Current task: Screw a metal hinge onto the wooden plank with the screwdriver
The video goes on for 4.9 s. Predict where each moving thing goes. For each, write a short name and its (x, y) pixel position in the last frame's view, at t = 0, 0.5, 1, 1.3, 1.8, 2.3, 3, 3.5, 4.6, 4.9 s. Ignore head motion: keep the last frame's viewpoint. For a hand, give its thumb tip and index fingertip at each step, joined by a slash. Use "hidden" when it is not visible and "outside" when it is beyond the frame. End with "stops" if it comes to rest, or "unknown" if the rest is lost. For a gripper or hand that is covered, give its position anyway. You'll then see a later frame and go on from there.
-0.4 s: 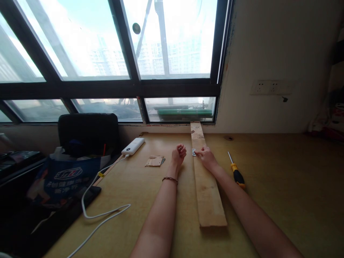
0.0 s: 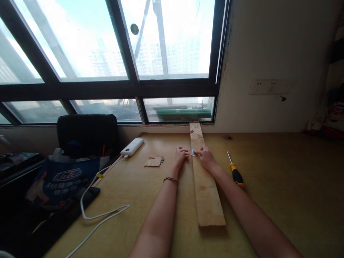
left hand: (187, 150)/(184, 147) (178, 159)/(181, 159) (170, 161)/(168, 155) (166, 161)/(162, 159) (168, 162)/(166, 163) (169, 159)/(167, 156) (187, 161)/(188, 153) (195, 160)/(196, 151) (191, 158)/(192, 155) (187, 158)/(186, 156)

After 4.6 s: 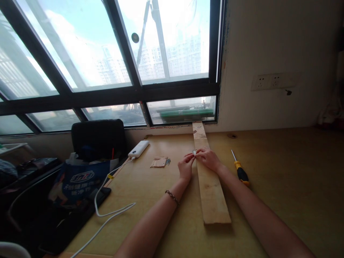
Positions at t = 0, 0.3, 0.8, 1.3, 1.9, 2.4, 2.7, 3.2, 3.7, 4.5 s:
small metal hinge: (195, 153) (192, 156) (180, 159) (153, 161) (161, 163) stops
yellow and black screwdriver: (240, 170) (240, 170) (240, 170) (240, 170) (240, 170) (240, 170) (240, 170) (238, 163) (238, 166) (201, 175)
left hand: (194, 157)/(195, 155) (190, 157)/(190, 155) (178, 158)/(177, 159) (153, 159)/(153, 160) (157, 161)/(156, 162) (157, 162)/(156, 163) (157, 162)/(154, 162) (157, 162)/(154, 162) (182, 164)/(182, 161) (208, 191)/(207, 179)
right hand: (199, 156)/(194, 157) (200, 156)/(195, 157) (221, 163)/(213, 162) (225, 171)/(216, 170) (223, 171)/(215, 170) (223, 171)/(215, 170) (224, 171)/(215, 170) (234, 166)/(229, 163) (236, 168)/(235, 164) (211, 178)/(198, 171)

